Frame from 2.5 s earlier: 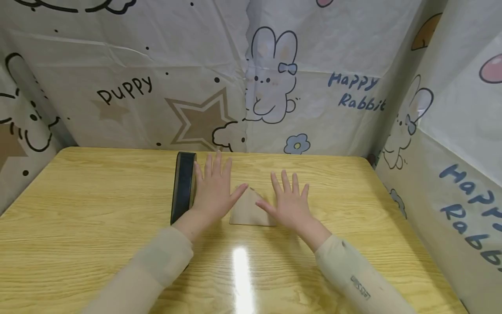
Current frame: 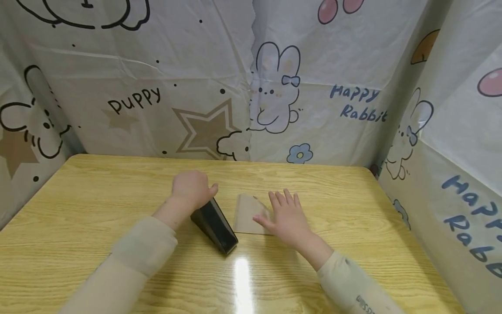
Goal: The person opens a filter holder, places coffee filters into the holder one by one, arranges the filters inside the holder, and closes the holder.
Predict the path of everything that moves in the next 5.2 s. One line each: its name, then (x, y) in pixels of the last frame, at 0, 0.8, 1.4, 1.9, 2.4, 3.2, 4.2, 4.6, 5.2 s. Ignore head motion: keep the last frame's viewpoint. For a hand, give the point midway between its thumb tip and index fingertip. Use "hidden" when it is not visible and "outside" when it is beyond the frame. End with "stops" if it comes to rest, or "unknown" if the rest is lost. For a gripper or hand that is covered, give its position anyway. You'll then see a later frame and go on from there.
black filter holder with clear hinged lid: (213, 222) (218, 227) (217, 227) (221, 226) (223, 225) (221, 230) (225, 229) (221, 228) (212, 224)
left hand: (205, 191) (208, 195) (214, 201) (205, 217) (210, 219) (217, 215) (214, 223) (209, 222) (201, 219)
right hand: (257, 202) (231, 235) (234, 240) (241, 238) (245, 237) (209, 205) (238, 206) (247, 206) (253, 206)

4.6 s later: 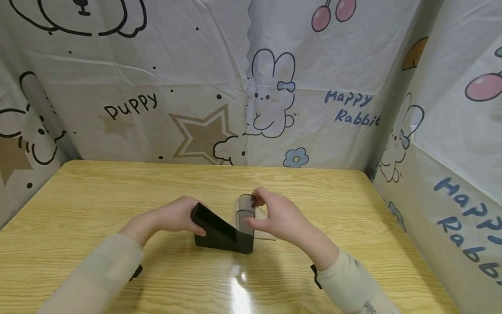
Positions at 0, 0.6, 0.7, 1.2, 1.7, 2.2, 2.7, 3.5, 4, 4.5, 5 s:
black filter holder with clear hinged lid: (218, 233) (209, 229) (209, 229) (205, 228) stops
brown paper coffee filter: (254, 218) (254, 218) (254, 218) (254, 218) (254, 218) (254, 218) (254, 218) (254, 218) (249, 216) (244, 208) (250, 190)
left hand: (206, 227) (198, 224) (197, 224) (194, 222) stops
right hand: (243, 210) (249, 210) (250, 208) (253, 211) (257, 211) (263, 215) (264, 215) (260, 214) (258, 212) (266, 205) (274, 186)

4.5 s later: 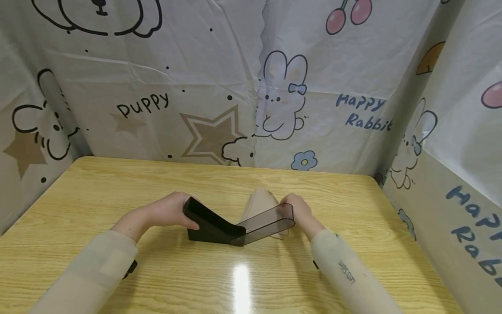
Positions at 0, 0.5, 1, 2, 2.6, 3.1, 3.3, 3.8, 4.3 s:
brown paper coffee filter: (264, 213) (274, 193) (276, 173) (244, 185) (230, 194) (224, 201) (223, 203) (221, 208) (218, 211)
right hand: (274, 207) (283, 188) (287, 174) (257, 186) (243, 195) (238, 201) (237, 204) (235, 207) (233, 210)

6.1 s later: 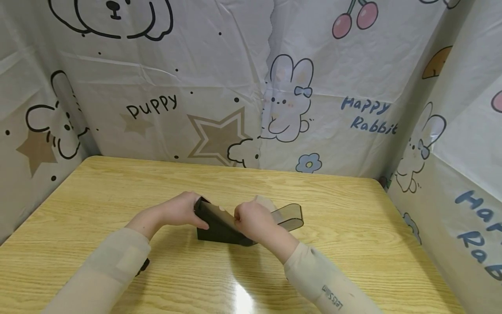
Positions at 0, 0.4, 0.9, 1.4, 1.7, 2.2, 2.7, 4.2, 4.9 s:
brown paper coffee filter: (265, 203) (265, 203) (265, 203) (265, 203) (265, 203) (265, 203) (265, 217) (281, 197) (283, 184)
right hand: (235, 218) (231, 220) (238, 205) (285, 174) (291, 188) (277, 214) (277, 213) (288, 193) (291, 181)

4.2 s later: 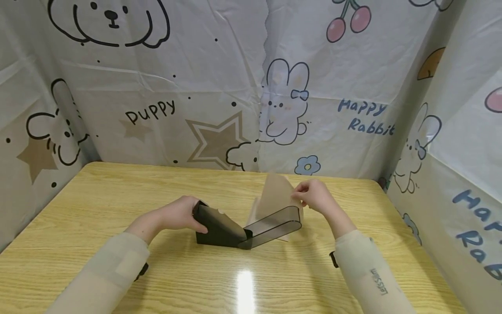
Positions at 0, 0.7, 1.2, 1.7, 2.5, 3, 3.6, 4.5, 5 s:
brown paper coffee filter: (278, 200) (281, 186) (272, 182) (261, 182) (238, 195) (231, 197) (225, 207) (221, 214) (220, 217)
right hand: (286, 195) (289, 183) (284, 180) (273, 182) (251, 191) (242, 196) (236, 203) (231, 213) (229, 220)

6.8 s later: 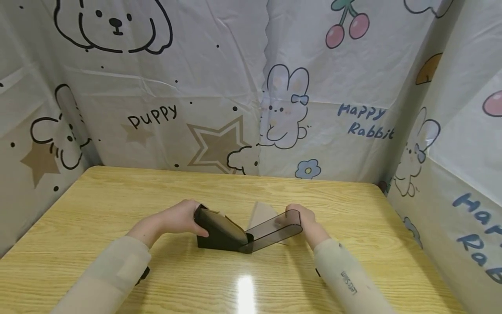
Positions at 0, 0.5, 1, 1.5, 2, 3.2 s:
brown paper coffee filter: (266, 221) (267, 221) (275, 205) (284, 194) (286, 189) (275, 181)
right hand: (276, 220) (277, 221) (283, 205) (292, 194) (295, 188) (286, 182)

